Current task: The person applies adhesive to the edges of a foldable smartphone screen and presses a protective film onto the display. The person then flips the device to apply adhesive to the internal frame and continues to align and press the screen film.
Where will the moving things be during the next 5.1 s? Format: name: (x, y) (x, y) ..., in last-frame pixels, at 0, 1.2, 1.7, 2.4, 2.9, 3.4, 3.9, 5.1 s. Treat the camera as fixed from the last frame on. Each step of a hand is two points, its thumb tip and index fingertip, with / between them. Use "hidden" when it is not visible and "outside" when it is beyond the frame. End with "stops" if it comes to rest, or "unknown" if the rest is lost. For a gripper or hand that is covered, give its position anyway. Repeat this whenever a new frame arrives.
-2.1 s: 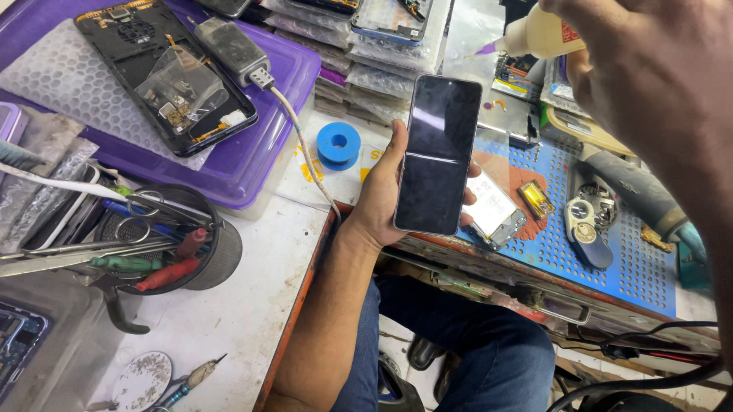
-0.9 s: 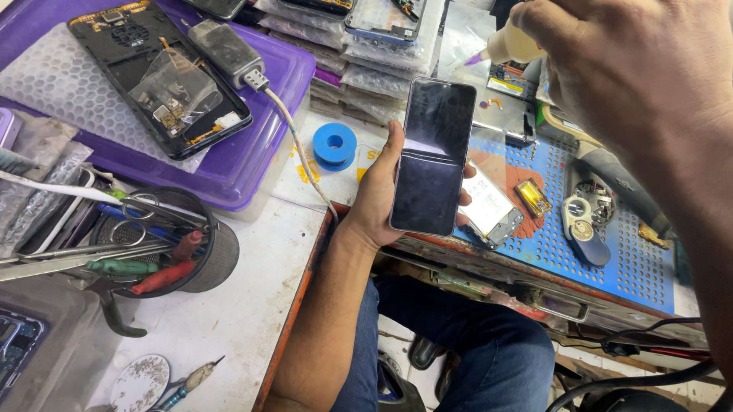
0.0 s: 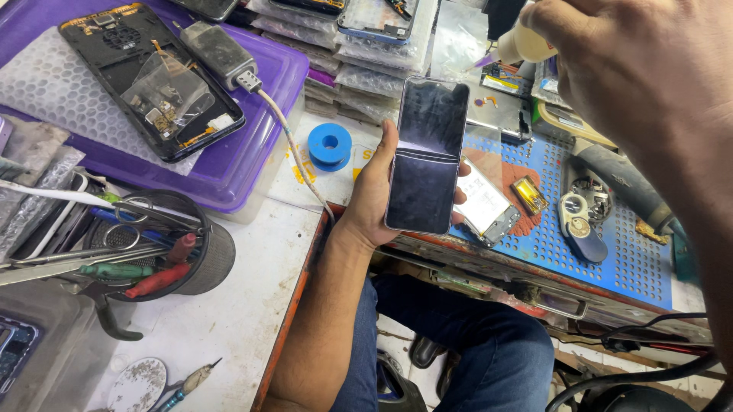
foldable smartphone: (426, 157) (431, 165) (441, 166) (446, 172) (451, 175) (453, 180) stops
squeeze bottle with purple nozzle: (528, 42) (226, 301) stops
translucent plastic film: (459, 41) (468, 53) (495, 48) (518, 59) (521, 65) (516, 68) (515, 75) (527, 69)
left hand: (381, 121)/(453, 147) (386, 128)/(461, 157) (394, 131)/(467, 156) (405, 135)/(474, 157) (410, 139)/(477, 165) (418, 142)/(478, 170) (422, 146)/(482, 181) (420, 145)/(481, 173)
right hand: (561, 50)/(552, 29) (233, 358)/(249, 244) (498, 55)/(498, 57) (502, 86)/(501, 76) (506, 96)/(503, 86) (502, 107)/(497, 96) (505, 116)/(497, 104) (506, 101)/(506, 93)

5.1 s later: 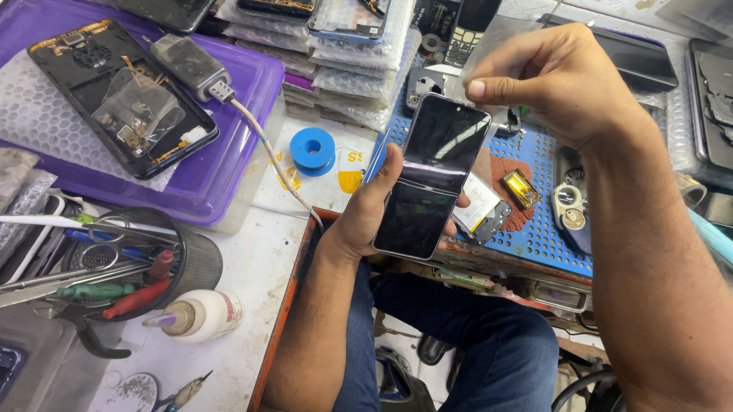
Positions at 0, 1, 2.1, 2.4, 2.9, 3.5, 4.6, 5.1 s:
translucent plastic film: (495, 59) (516, 58) (510, 65) (518, 62) (512, 66) (517, 58) (511, 63) (508, 69)
right hand: (477, 93)/(476, 84) (486, 94)/(486, 81) (482, 109)/(485, 99) (487, 95)/(489, 84) (483, 105)/(486, 97) (483, 94)/(487, 86) (478, 101)/(481, 90) (479, 111)/(481, 97)

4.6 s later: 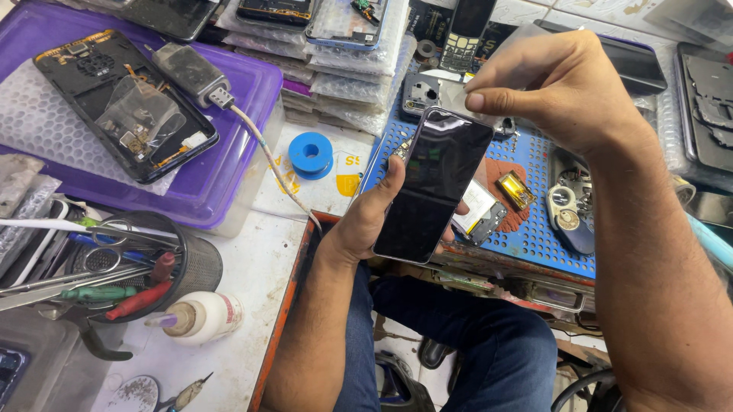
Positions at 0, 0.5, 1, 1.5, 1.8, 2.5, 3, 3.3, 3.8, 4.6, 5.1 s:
foldable smartphone: (433, 187) (434, 187) (435, 187) (434, 190) (433, 186) (433, 189) (430, 188) (431, 187) (432, 189) (431, 190) (419, 181)
translucent plastic film: (505, 66) (502, 73) (501, 70) (496, 76) (487, 72) (485, 78) (485, 70) (487, 74) (480, 71) (475, 78) (438, 55)
left hand: (393, 156)/(458, 175) (392, 155)/(457, 179) (394, 156)/(458, 181) (394, 156)/(456, 182) (392, 155)/(457, 176) (393, 157)/(457, 177) (390, 157)/(452, 169) (391, 155)/(456, 175) (394, 156)/(456, 176) (391, 156)/(456, 180) (372, 152)/(440, 171)
right hand: (474, 104)/(476, 93) (475, 114)/(477, 100) (473, 108)/(475, 94) (471, 117)/(469, 102) (462, 104)/(464, 97) (462, 110)/(467, 101) (461, 104)/(464, 96) (466, 115)/(463, 101) (457, 102)/(460, 94) (455, 106)/(459, 98) (478, 23)/outside

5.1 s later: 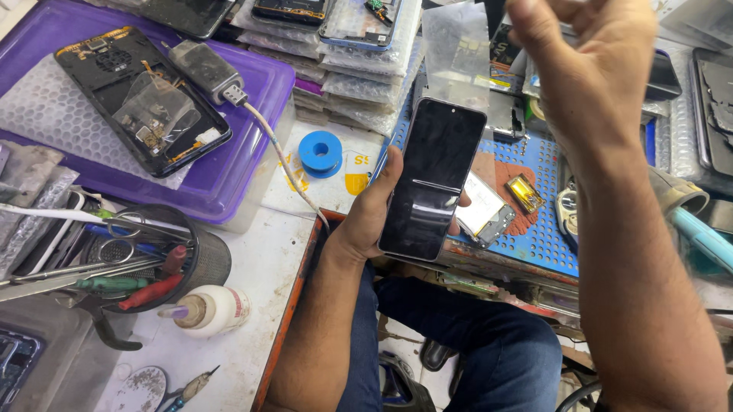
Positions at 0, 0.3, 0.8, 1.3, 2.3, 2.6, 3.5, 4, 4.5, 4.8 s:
foldable smartphone: (433, 180) (438, 178) (437, 169) (421, 170) (422, 171) (423, 171) (424, 199) (425, 178) (430, 181) (433, 180)
squeeze bottle with purple nozzle: (212, 310) (212, 310) (291, 308) (539, 36) (507, 42) (517, 45) (435, 105) (228, 323) stops
translucent plastic film: (457, 55) (454, 55) (466, 41) (429, 55) (429, 58) (430, 58) (422, 46) (435, 64) (446, 61) (463, 54)
left hand: (388, 150)/(454, 171) (380, 153)/(441, 164) (395, 151)/(458, 180) (374, 136)/(449, 153) (379, 136)/(451, 154) (379, 136)/(453, 154) (381, 138)/(446, 153) (382, 144)/(453, 166) (386, 144)/(457, 160) (388, 143)/(458, 162)
right hand: (500, 25)/outside (287, 337)/(279, 215) (275, 341)/(271, 262) (565, 52)/(548, 11) (540, 52)/(512, 24) (544, 52)/(518, 23) (423, 162)/(450, 79) (226, 364)/(234, 276) (461, 65)/(462, 47) (457, 92)/(456, 80)

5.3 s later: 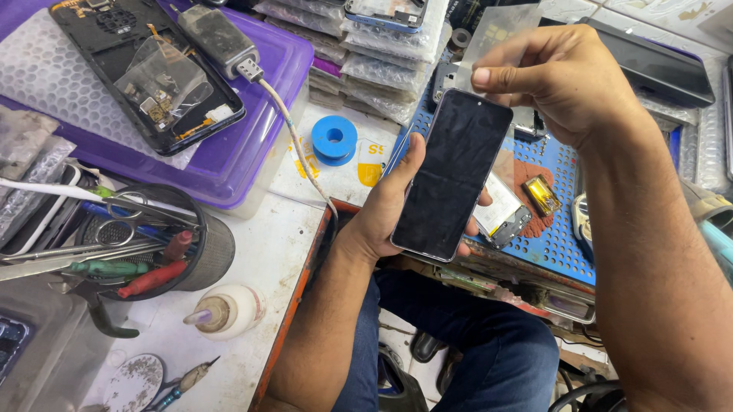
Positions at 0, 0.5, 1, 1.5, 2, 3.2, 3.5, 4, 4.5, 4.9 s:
foldable smartphone: (451, 176) (453, 179) (453, 180) (454, 180) (457, 182) (462, 187) stops
translucent plastic film: (499, 46) (507, 53) (493, 50) (484, 50) (501, 56) (479, 63) (484, 65) (472, 65) (465, 85) (467, 85)
left hand: (411, 136)/(478, 161) (413, 136)/(482, 163) (412, 139)/(480, 163) (413, 139)/(483, 167) (418, 139)/(488, 166) (422, 143)/(491, 175) stops
right hand: (481, 80)/(484, 69) (487, 89)/(489, 79) (480, 83)/(483, 74) (475, 84)/(477, 73) (493, 92)/(490, 84) (485, 95)/(475, 80) (497, 103)/(487, 91) (504, 87)/(494, 77) (497, 93)/(488, 84) (510, 96)/(499, 88)

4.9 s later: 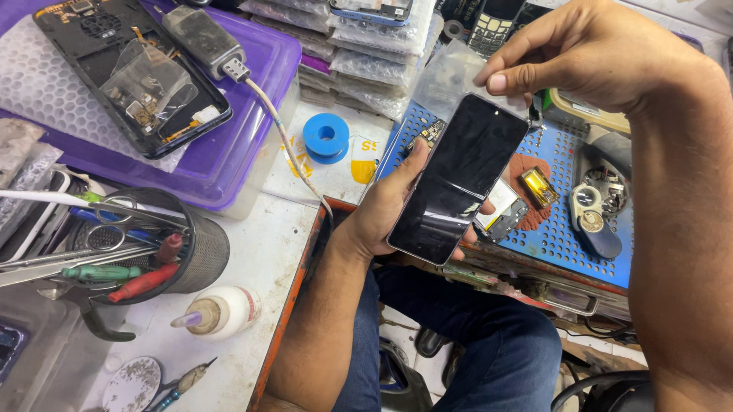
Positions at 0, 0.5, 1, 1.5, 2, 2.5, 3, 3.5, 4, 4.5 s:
foldable smartphone: (457, 181) (453, 178) (451, 177) (451, 176) (455, 140) (436, 162) (423, 153) (421, 153) (401, 122) (406, 140)
squeeze bottle with purple nozzle: (220, 311) (220, 311) (220, 311) (220, 311) (220, 311) (220, 311) (220, 311) (220, 311) (372, 258) outside
translucent plastic film: (456, 78) (462, 79) (468, 82) (471, 80) (465, 65) (437, 74) (369, 89) (375, 78) (376, 65) (381, 51)
left hand: (415, 139)/(486, 169) (414, 139)/(482, 163) (412, 138)/(479, 160) (409, 136)/(479, 156) (398, 139)/(458, 162) (387, 134)/(453, 154) (406, 173)/(424, 118) (405, 177)/(422, 123) (392, 159)/(419, 121) (351, 135)/(431, 121)
right hand: (499, 87)/(488, 80) (512, 96)/(501, 81) (522, 102)/(514, 90) (513, 83)/(500, 63) (349, 254)/(346, 187) (382, 284)/(402, 212) (353, 350)/(360, 280) (222, 347)/(240, 253) (399, 294)/(390, 209) (527, 53)/outside

